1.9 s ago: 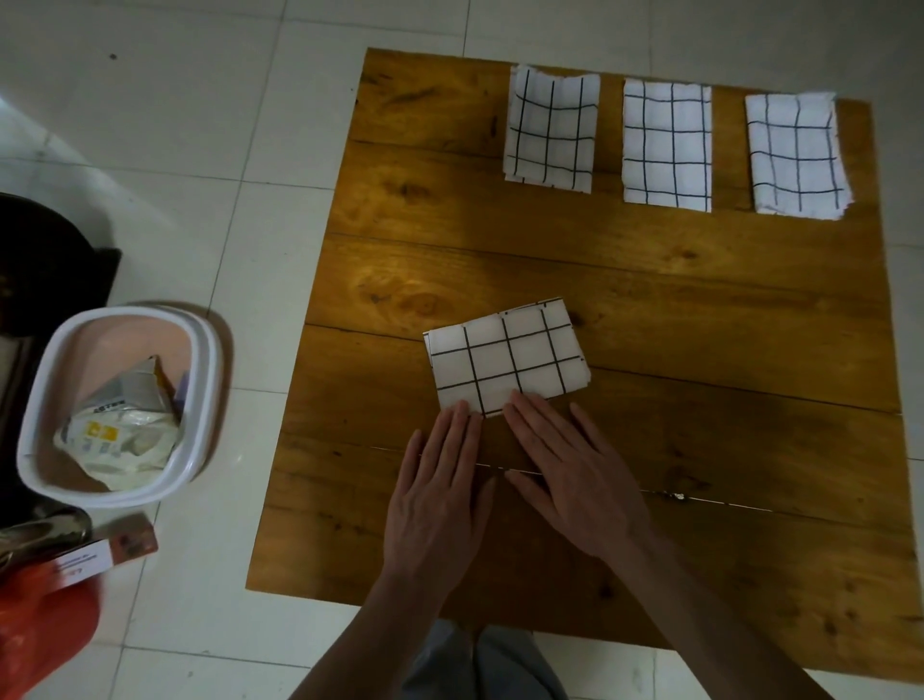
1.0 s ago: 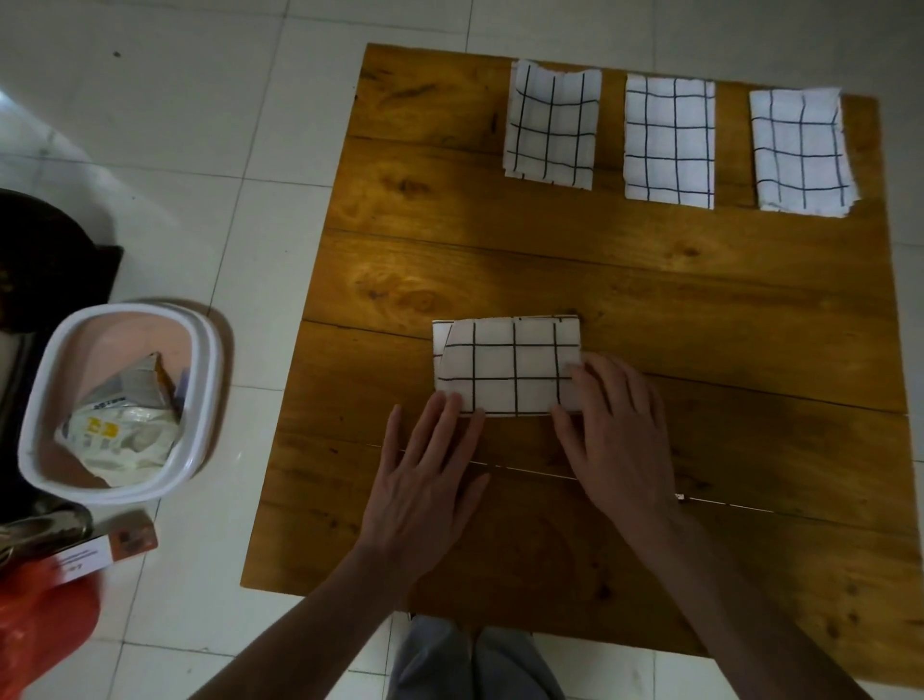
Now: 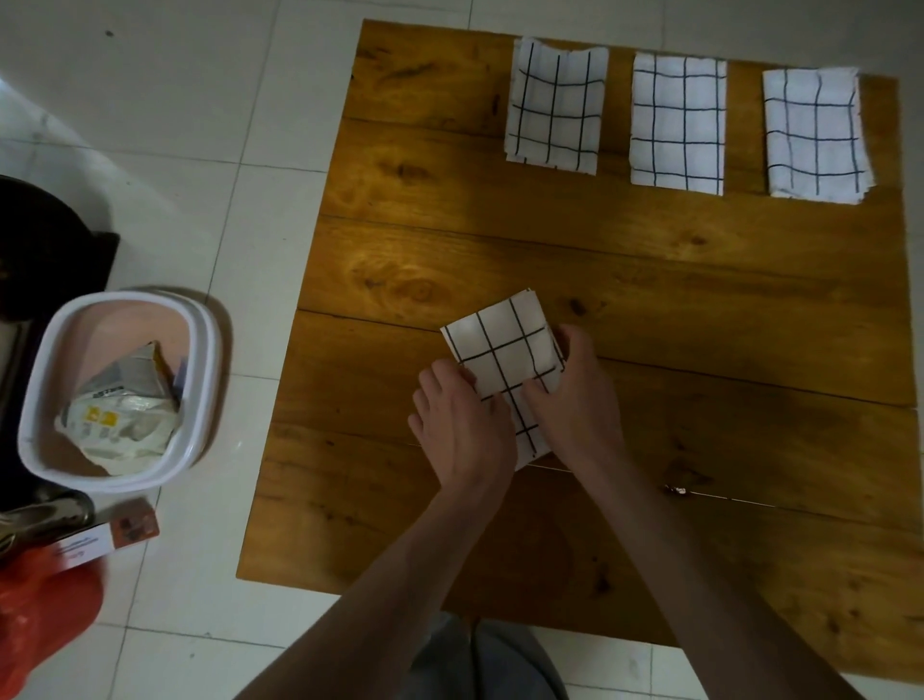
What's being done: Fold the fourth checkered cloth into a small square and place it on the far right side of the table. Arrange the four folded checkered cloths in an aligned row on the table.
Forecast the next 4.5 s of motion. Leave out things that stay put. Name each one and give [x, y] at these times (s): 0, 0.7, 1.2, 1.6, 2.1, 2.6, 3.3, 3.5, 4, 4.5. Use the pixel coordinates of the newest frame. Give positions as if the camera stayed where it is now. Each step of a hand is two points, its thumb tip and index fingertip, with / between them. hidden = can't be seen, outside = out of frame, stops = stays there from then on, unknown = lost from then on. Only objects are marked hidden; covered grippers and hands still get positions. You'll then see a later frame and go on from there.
white checkered cloth: [508, 372] [576, 423] hidden hidden hidden hidden hidden hidden hidden outside
left hand: [494, 395]/[467, 377] [518, 384]/[504, 394] unknown
right hand: [524, 380]/[555, 330] [605, 391]/[615, 373] unknown

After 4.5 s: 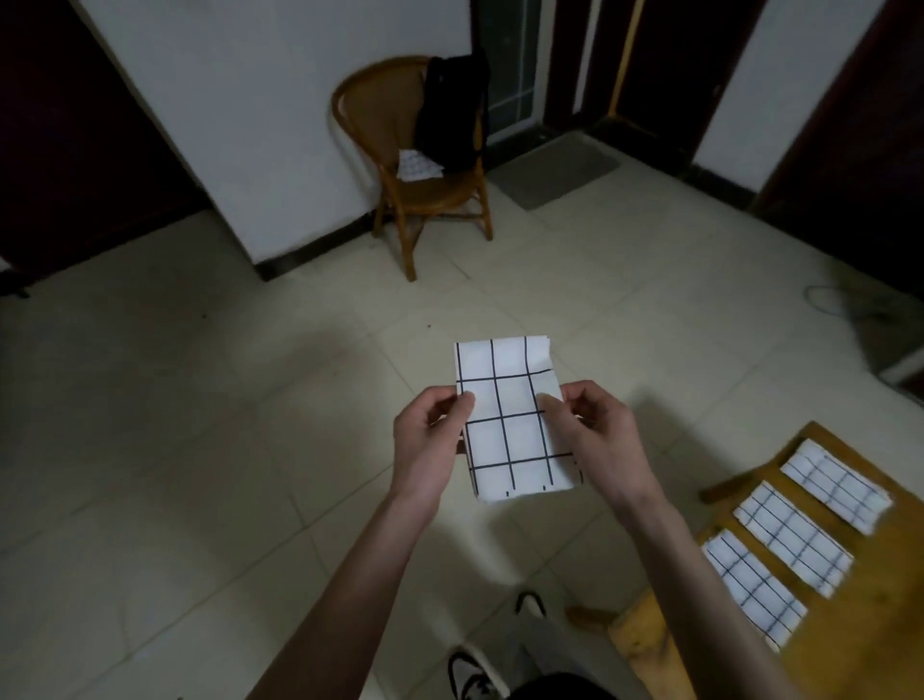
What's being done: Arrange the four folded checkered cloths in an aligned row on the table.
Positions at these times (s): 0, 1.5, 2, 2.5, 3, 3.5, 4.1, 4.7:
white checkered cloth: [514, 417] [897, 404] outside [788, 601] [705, 644] [682, 658] [671, 653] [673, 668]
left hand: [468, 398]/[468, 400] [884, 358]/[897, 360] outside [843, 580]/[865, 593] [738, 628]/[758, 640] [717, 644]/[734, 659] [703, 635]/[718, 651] [799, 622]/[827, 641]
right hand: [546, 397]/[550, 410] outside outside [807, 621]/[806, 616] [714, 659]/[717, 674] [678, 678]/[682, 688] [664, 668]/[667, 678] [767, 655]/outside

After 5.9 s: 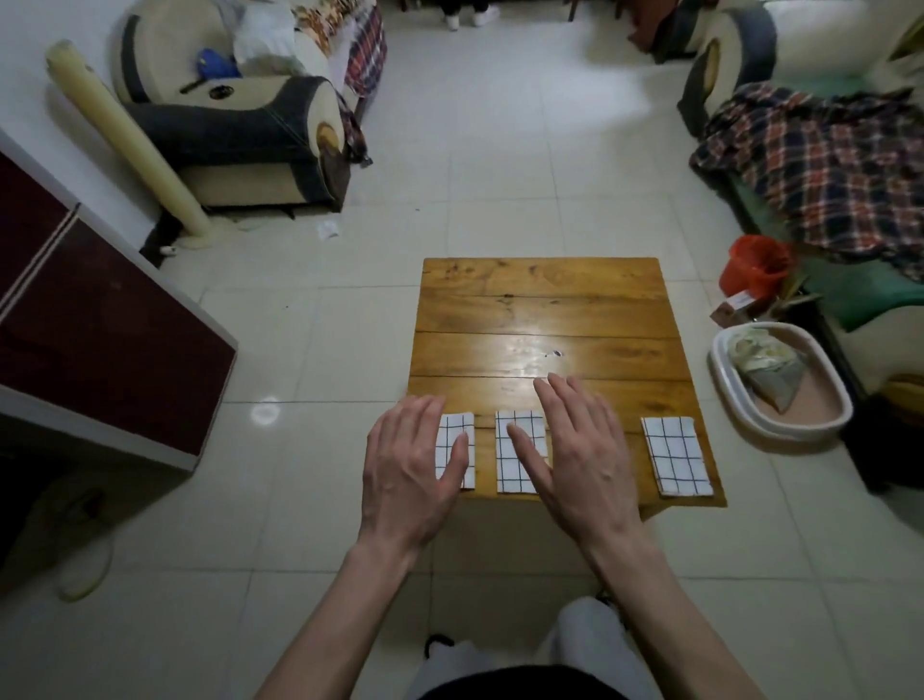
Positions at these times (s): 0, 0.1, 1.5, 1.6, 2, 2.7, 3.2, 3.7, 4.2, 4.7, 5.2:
left hand: [458, 435]/[434, 404] [446, 443]/[427, 411] [432, 445]/[432, 427] [435, 449]/[435, 434] [439, 461]/[431, 442] [432, 462]/[427, 444] [445, 456]/[436, 436] [507, 453]/[502, 436] [505, 465]/[500, 445] stops
right hand: [516, 426]/[544, 383] [499, 433]/[530, 389] [458, 455]/[468, 425] [457, 461]/[466, 433] [450, 465]/[459, 440] [444, 467]/[453, 442] [471, 456]/[481, 433] [527, 457]/[534, 434] [519, 466]/[528, 442] stops

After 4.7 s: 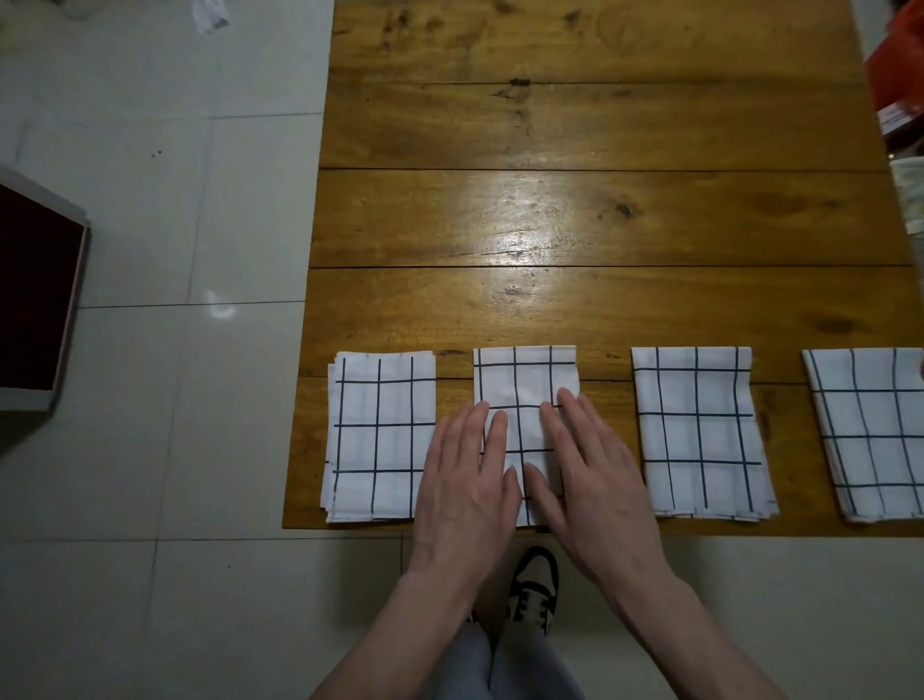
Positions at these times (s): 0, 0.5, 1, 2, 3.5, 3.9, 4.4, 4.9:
white checkered cloth: [873, 433] [873, 433] [873, 433] [873, 433] [873, 433] [854, 429] [828, 427] [806, 430]
white checkered cloth: [702, 433] [702, 433] [702, 433] [679, 438] [673, 429] stops
left hand: [506, 464]/[495, 414] [505, 469]/[494, 416] [604, 450]/[589, 401] [658, 470]/[643, 416] [832, 461]/[808, 408] [869, 455]/[837, 406] [840, 460]/[817, 409] [814, 465]/[797, 415]
right hand: [533, 463]/[555, 403] [536, 462]/[554, 406] [636, 452]/[662, 390] [695, 463]/[704, 405] [853, 451]/[867, 392] [901, 453]/[904, 403] [875, 449]/[878, 400] [854, 458]/[861, 405]

